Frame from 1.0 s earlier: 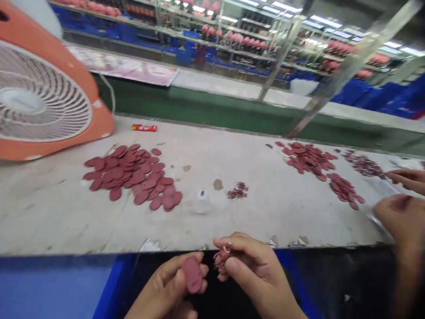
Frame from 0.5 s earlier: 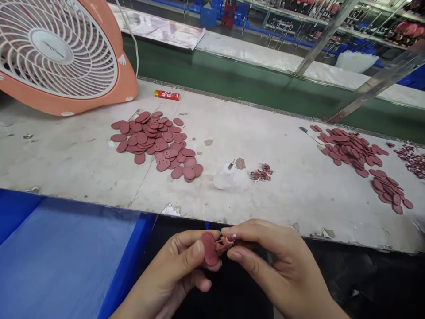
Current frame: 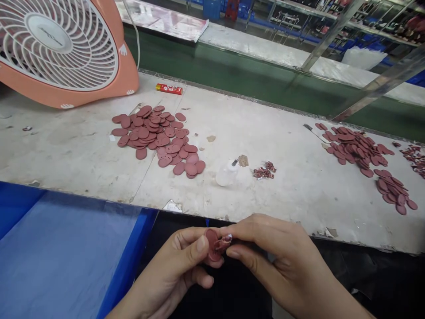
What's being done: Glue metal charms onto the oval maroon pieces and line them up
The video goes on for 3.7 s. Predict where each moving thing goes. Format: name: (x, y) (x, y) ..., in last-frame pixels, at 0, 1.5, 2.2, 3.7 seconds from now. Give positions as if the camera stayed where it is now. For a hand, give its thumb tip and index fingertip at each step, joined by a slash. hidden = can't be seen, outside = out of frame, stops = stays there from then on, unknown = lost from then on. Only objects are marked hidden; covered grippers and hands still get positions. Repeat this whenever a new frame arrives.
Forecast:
maroon oval piece: (212, 245) (212, 244) (206, 243) (196, 243)
small figure charm: (223, 243) (217, 248) (211, 256) (200, 252)
left hand: (215, 234)/(223, 245) (213, 236)/(221, 249) (209, 240)/(219, 252) (197, 234)/(208, 245)
right hand: (231, 251)/(215, 244) (233, 250)/(217, 255) (223, 257)/(213, 260) (213, 255)/(197, 250)

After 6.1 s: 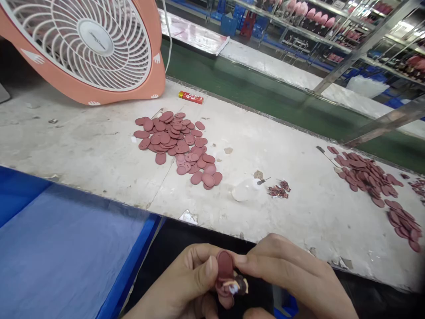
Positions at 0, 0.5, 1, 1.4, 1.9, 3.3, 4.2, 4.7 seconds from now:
maroon oval piece: (225, 270) (203, 264) (187, 259) (235, 298) (251, 312) (242, 294) (228, 288) (228, 281)
small figure charm: (235, 285) (217, 268) (243, 238) (205, 245) (227, 242) (243, 246) (244, 285) (242, 284)
left hand: (227, 258)/(243, 277) (189, 241)/(196, 245) (167, 242)/(198, 218) (198, 223)/(251, 249) (243, 294)/(255, 291) (250, 299)/(246, 280) (227, 275)/(236, 280) (227, 269)/(237, 272)
right hand: (248, 312)/(237, 262) (225, 265)/(219, 263) (244, 248)/(242, 240) (212, 249)/(205, 240) (228, 253)/(223, 243) (245, 255)/(243, 245) (250, 291)/(245, 286) (253, 289)/(244, 287)

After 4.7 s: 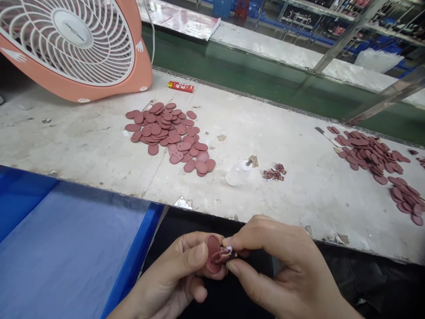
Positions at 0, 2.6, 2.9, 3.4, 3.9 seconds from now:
maroon oval piece: (213, 254) (207, 244) (209, 246) (211, 249) (204, 244)
small figure charm: (224, 254) (216, 263) (215, 260) (217, 260) (211, 247)
left hand: (211, 243)/(225, 247) (210, 240)/(214, 235) (210, 240)/(215, 236) (210, 245)/(213, 241) (201, 239)/(208, 236)
right hand: (236, 260)/(224, 256) (227, 252)/(210, 257) (229, 252)/(215, 260) (228, 263)/(219, 266) (224, 268)/(211, 241)

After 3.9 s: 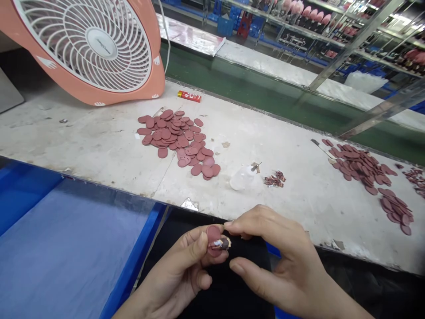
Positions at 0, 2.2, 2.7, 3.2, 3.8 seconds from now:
small figure charm: (220, 244) (131, 198) (131, 198) hidden hidden
translucent glue bottle with needle tip: (242, 178) (242, 178) (242, 178) (242, 178) (273, 193)
left hand: (211, 236)/(217, 234) (138, 199)/(134, 197) (138, 199)/(134, 197) (104, 203)/(99, 198) (212, 172)/(214, 176)
right hand: (235, 261)/(225, 234) (231, 220)/(218, 215) unknown

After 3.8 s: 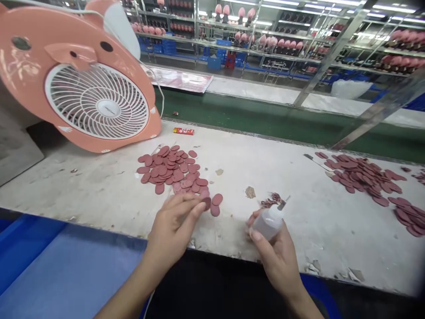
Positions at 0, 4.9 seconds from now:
translucent glue bottle with needle tip: (268, 222) (306, 306)
rounder maroon piece: (206, 203) (217, 282)
left hand: (204, 207)/(208, 209) (217, 282)/(221, 268)
right hand: (252, 227)/(252, 217) (299, 308)/(281, 271)

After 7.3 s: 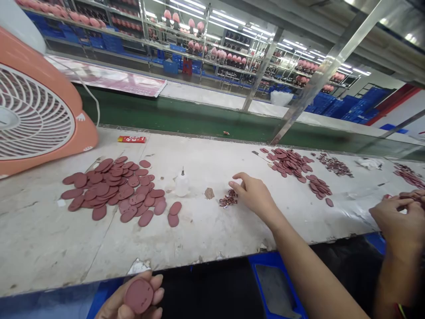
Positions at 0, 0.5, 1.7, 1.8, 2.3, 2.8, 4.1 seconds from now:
small figure charm: hidden (230, 202) (175, 309) (174, 310) outside outside outside
right hand: (227, 183)/(229, 178) (228, 194)/(235, 194) outside/(173, 314) outside/(172, 316) outside outside outside

